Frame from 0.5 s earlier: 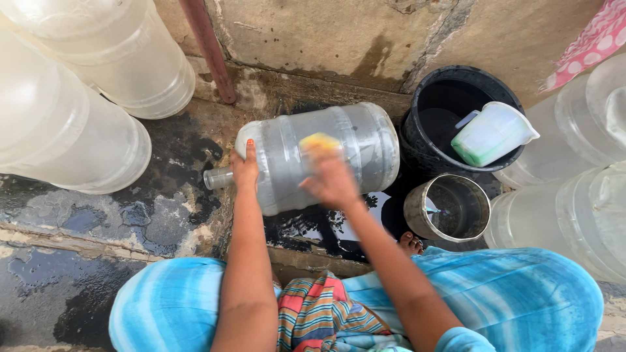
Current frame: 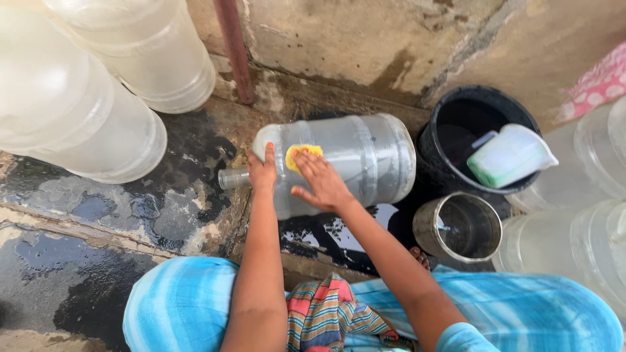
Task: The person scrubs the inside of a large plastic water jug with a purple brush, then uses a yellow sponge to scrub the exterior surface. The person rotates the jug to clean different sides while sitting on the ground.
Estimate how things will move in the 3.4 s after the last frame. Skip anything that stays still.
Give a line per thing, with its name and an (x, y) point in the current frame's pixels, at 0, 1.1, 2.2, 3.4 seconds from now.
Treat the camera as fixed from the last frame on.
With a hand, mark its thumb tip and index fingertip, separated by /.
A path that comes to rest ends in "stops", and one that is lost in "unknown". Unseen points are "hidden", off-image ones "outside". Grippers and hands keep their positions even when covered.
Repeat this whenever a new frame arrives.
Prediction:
yellow sponge: (303, 157) (410, 143) (411, 141) (293, 152)
left hand: (270, 145)/(246, 150) (269, 149)/(248, 152) (267, 150)/(250, 161) (269, 143)/(260, 131)
right hand: (293, 187)/(300, 155) (382, 150)/(403, 130) (403, 135)/(414, 138) (283, 184)/(285, 156)

